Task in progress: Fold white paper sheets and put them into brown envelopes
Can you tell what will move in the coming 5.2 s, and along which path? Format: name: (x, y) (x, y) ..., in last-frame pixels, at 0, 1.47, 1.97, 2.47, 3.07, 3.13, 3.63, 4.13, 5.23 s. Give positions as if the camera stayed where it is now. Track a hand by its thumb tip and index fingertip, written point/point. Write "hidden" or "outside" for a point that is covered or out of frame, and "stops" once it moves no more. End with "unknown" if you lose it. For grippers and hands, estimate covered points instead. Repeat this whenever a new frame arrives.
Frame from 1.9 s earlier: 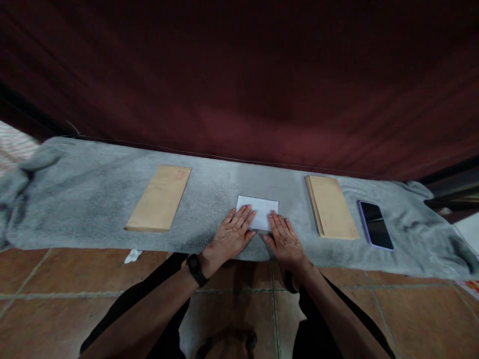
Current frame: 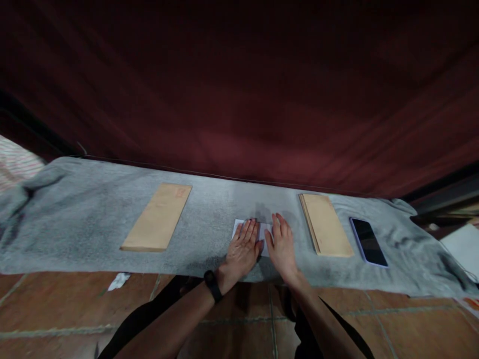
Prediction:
folded white paper sheet: (257, 235) (254, 245) (282, 265) (282, 265) (282, 265) (282, 265) (282, 265) (282, 265) (264, 238)
brown envelope: (158, 216) hidden (223, 219) (239, 222) (247, 242) (244, 240) (240, 234) (232, 242) (190, 231)
right hand: (267, 233)/(271, 216) (268, 237)/(269, 234) (251, 237)/(246, 232) (256, 233)/(249, 232) (264, 248)/(259, 245) (264, 247)/(259, 242) (278, 233)/(271, 226) unknown

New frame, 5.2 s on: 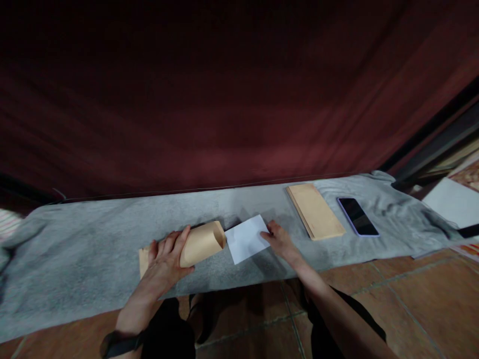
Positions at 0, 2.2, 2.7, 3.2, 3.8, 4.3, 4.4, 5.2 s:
brown envelope: (185, 249) (230, 235) (249, 215) (247, 217) (247, 215) (246, 217) (244, 217) (246, 221)
left hand: (187, 263)/(188, 229) (227, 253)/(229, 222) (253, 251)/(258, 231) (248, 248)/(255, 240) (244, 253)/(254, 235) (273, 236)/(271, 221) (271, 230)/(270, 217) (252, 212)/(252, 201)
right hand: (261, 233)/(266, 234) (254, 236)/(256, 222) (257, 240)/(259, 241) (271, 240)/(270, 234) (258, 256)/(251, 239) (263, 255)/(255, 238) (262, 253)/(255, 237) (257, 252)/(254, 233)

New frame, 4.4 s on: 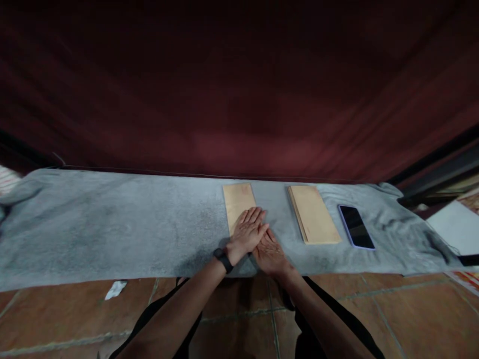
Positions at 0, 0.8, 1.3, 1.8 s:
left hand: (267, 226)/(267, 213) (249, 205)/(251, 195) (246, 243)/(249, 227) (245, 257)/(243, 233)

